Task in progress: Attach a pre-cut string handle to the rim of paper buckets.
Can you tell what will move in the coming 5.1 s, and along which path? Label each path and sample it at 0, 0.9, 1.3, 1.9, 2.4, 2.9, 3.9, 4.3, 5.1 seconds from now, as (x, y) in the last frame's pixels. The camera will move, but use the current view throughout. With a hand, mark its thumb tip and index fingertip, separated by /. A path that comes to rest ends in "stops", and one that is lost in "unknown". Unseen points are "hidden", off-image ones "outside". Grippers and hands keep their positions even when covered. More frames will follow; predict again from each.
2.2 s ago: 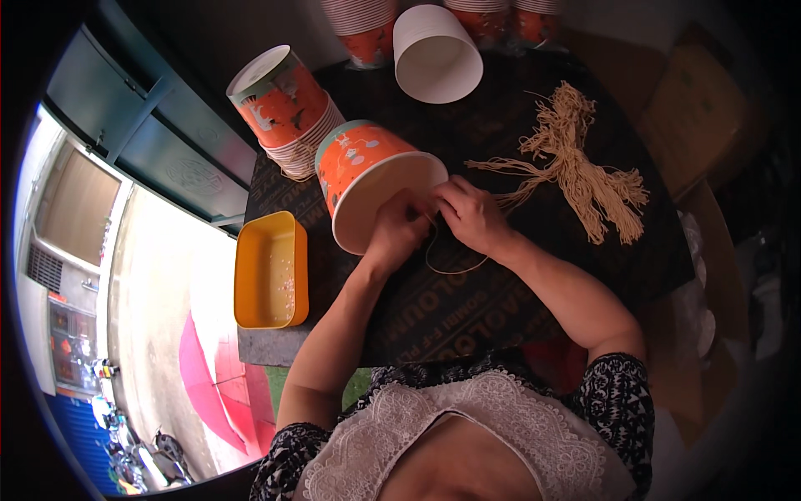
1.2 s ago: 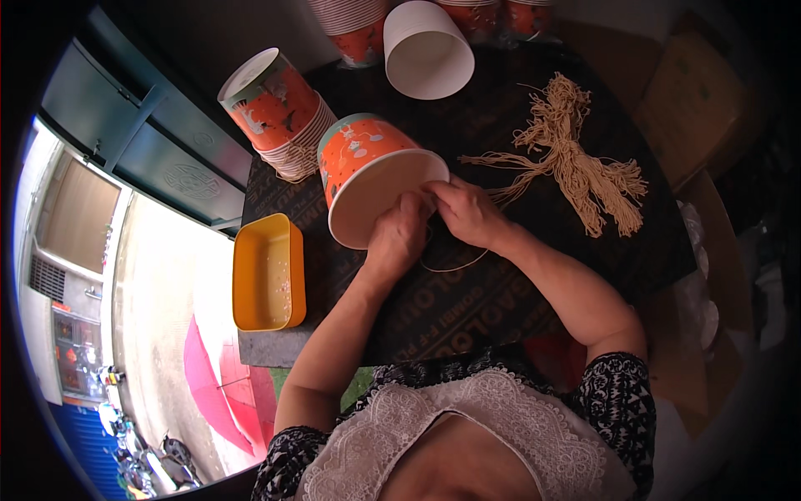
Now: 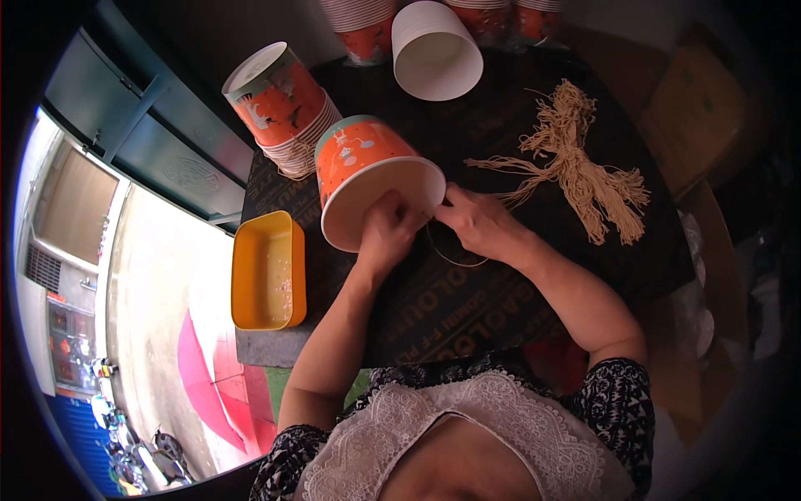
orange patterned paper bucket: (376, 180) (365, 182) (359, 185) (365, 186) (374, 180) stops
beige string handle: (456, 263) (434, 225) (466, 181) (428, 207) (435, 207) (440, 196) (428, 209) stops
left hand: (413, 205)/(406, 203) (415, 199)/(415, 204) (407, 197)/(405, 205) (420, 197)/(415, 206) (426, 213)/(423, 205) (426, 210)/(427, 205) (423, 201)/(422, 201) (415, 201)/(425, 200) (422, 215)/(423, 210)
right hand: (456, 216)/(442, 210) (436, 241)/(448, 222) (478, 182)/(479, 179) (442, 215)/(435, 210) (445, 207)/(447, 202) (451, 192)/(444, 179) (431, 212)/(436, 206) (433, 205)/(438, 206) (434, 205)/(438, 204)

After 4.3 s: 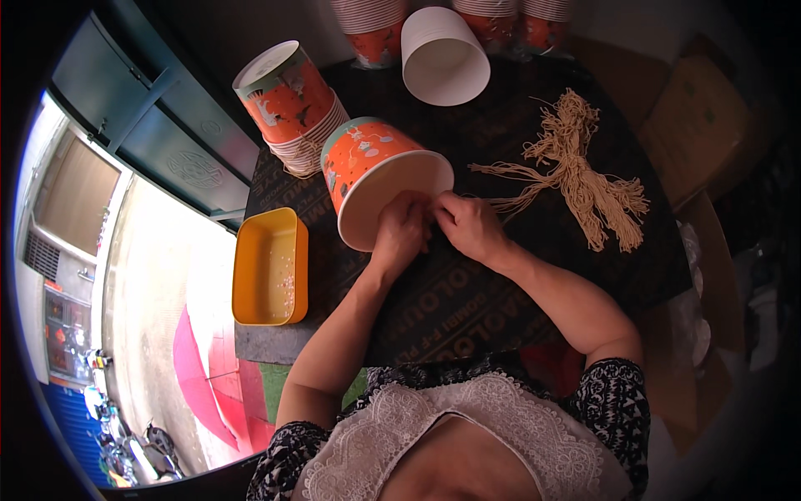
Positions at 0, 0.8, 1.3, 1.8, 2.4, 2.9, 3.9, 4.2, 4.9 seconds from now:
beige string handle: (432, 209) (433, 212) (434, 213) (463, 195) (462, 196) (433, 213) (432, 215) (430, 217) (439, 222)
left hand: (418, 203)/(428, 203) (424, 218)/(426, 213) (424, 220)/(423, 215) (423, 219)/(425, 216) (425, 222)/(425, 218) (426, 215)/(424, 216) (428, 216)/(426, 220) (417, 211)/(418, 218) (396, 204)/(397, 212)
right hand: (436, 208)/(440, 209) (438, 208)/(441, 208) (437, 212)/(441, 207) (441, 222)/(442, 219) (440, 219)/(440, 215) (439, 213)/(433, 211) (438, 212)/(439, 211) (438, 217)/(441, 217) (436, 225)/(446, 229)

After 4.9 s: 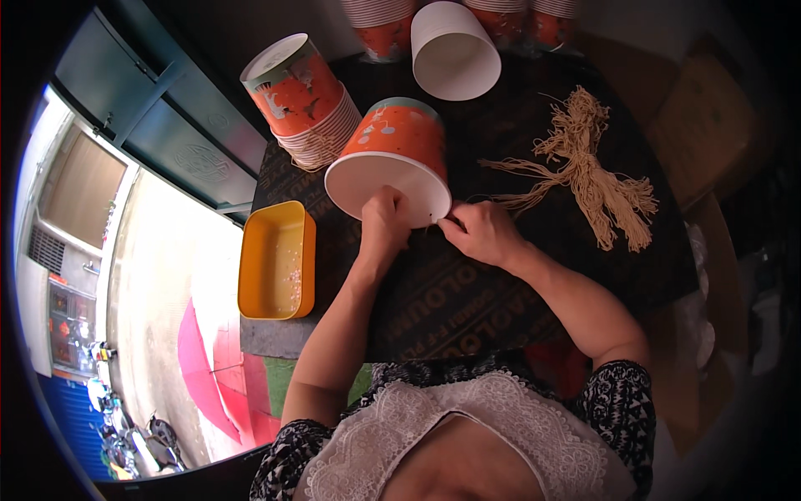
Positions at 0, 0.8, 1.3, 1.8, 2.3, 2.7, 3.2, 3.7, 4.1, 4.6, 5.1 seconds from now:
orange patterned paper bucket: (390, 165) (397, 172) (384, 179) (387, 177) (399, 179) (399, 180) (399, 180) (396, 178) (394, 175) (400, 168) (401, 167)
beige string handle: (446, 218) (447, 211) (445, 207) (466, 196) (462, 219) (461, 219) (460, 219) (456, 212) (453, 216) (457, 207) (443, 232)
left hand: (402, 199)/(404, 207) (442, 224)/(434, 215) (432, 209)/(430, 210) (430, 203)/(427, 206) (445, 218)/(441, 220) (447, 211)/(446, 218) (452, 206)/(451, 216) (447, 202)/(449, 215) (443, 203)/(444, 217) (452, 214)/(445, 210) (437, 201)/(439, 199)
right hand: (443, 220)/(453, 225) (450, 202)/(463, 214) (454, 203)/(464, 205) (459, 216)/(460, 216) (458, 194)/(467, 203) unknown

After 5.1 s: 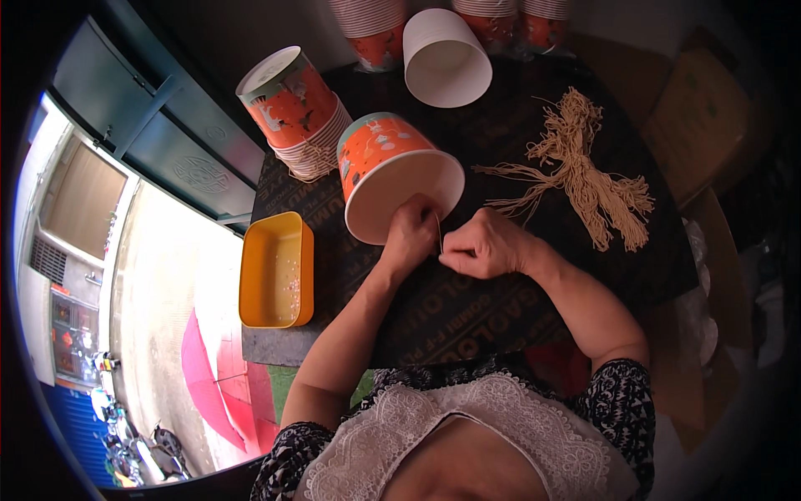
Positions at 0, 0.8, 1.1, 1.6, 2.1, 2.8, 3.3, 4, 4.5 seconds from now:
beige string handle: (441, 238) (453, 268) (454, 267) (451, 269) (450, 269) (448, 269) (443, 270) (444, 270) (442, 256)
right hand: (448, 255)/(461, 255) (454, 210)/(454, 206) (453, 214)/(449, 207) (447, 216)/(450, 212) (448, 214)/(452, 210) (447, 221)/(449, 218) (449, 223)/(450, 220) (453, 206)/(447, 201) (448, 209)/(441, 205)

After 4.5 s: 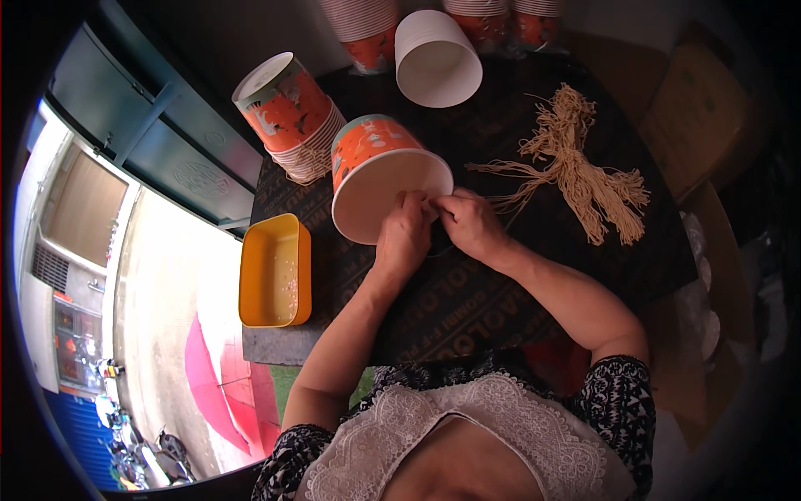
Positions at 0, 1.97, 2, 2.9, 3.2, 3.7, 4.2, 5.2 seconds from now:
orange patterned paper bucket: (388, 178) (390, 179) (389, 179) (390, 177) (391, 178) (399, 171) (407, 164) (400, 173)
beige string handle: (437, 254) (427, 226) (427, 226) (427, 227) (429, 224) (431, 237) (430, 249) (434, 227)
left hand: (425, 210)/(423, 197) (420, 237)/(418, 235) (419, 238)/(417, 235) (418, 241)/(419, 237) (420, 238)/(417, 238) (413, 240)/(411, 239) (407, 243)/(403, 243) (422, 240)/(425, 236)
right hand: (442, 207)/(435, 203) (435, 212)/(426, 210) (434, 213)/(425, 212) (426, 223)/(426, 220) (430, 217)/(432, 216) (437, 210)/(443, 205) (444, 200)/(447, 201) (439, 212)/(440, 207)

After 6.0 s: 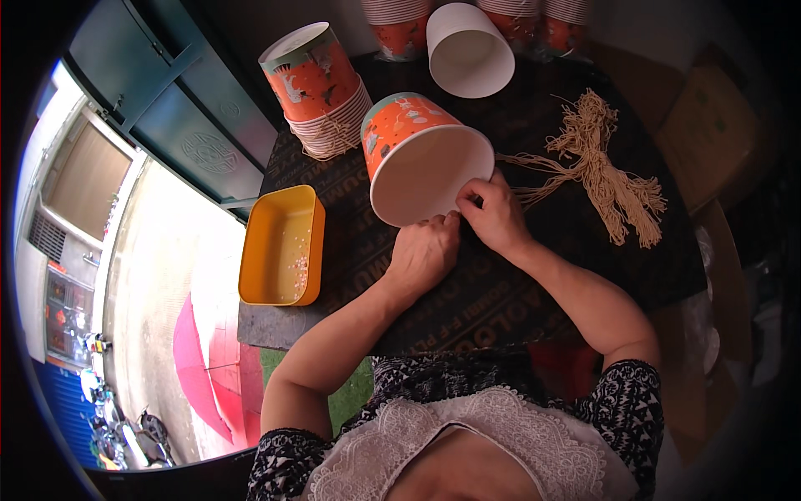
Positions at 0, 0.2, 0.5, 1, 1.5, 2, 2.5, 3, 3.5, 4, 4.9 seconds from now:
orange patterned paper bucket: (425, 159) (426, 161) (427, 162) (423, 172) (419, 169) (412, 178) (429, 165) (374, 127) (340, 128) (328, 131) (395, 142)
beige string handle: (458, 213) (460, 213) (463, 215) (469, 223) (468, 221) (480, 245) (477, 230) (449, 160) (414, 215) (375, 208) (423, 233)
left hand: (451, 229)/(450, 225) (452, 230)/(451, 226) (455, 236)/(451, 235) (464, 246)/(462, 243) (456, 245)/(455, 244) (400, 193)/(357, 162) (387, 204)/(372, 219) (384, 172)/(401, 174) (359, 166)/(375, 169) (361, 168)/(380, 178) (417, 188)/(435, 198)
right hand: (461, 199)/(465, 196) (462, 197)/(466, 194) (468, 197)/(470, 194) (471, 195)/(472, 192) (469, 191)/(471, 186) (485, 175)/(487, 173) (486, 166)/(488, 146) (472, 186)/(478, 184) (492, 184)/(493, 199) (488, 174)/(482, 202) (498, 162)/(488, 167)

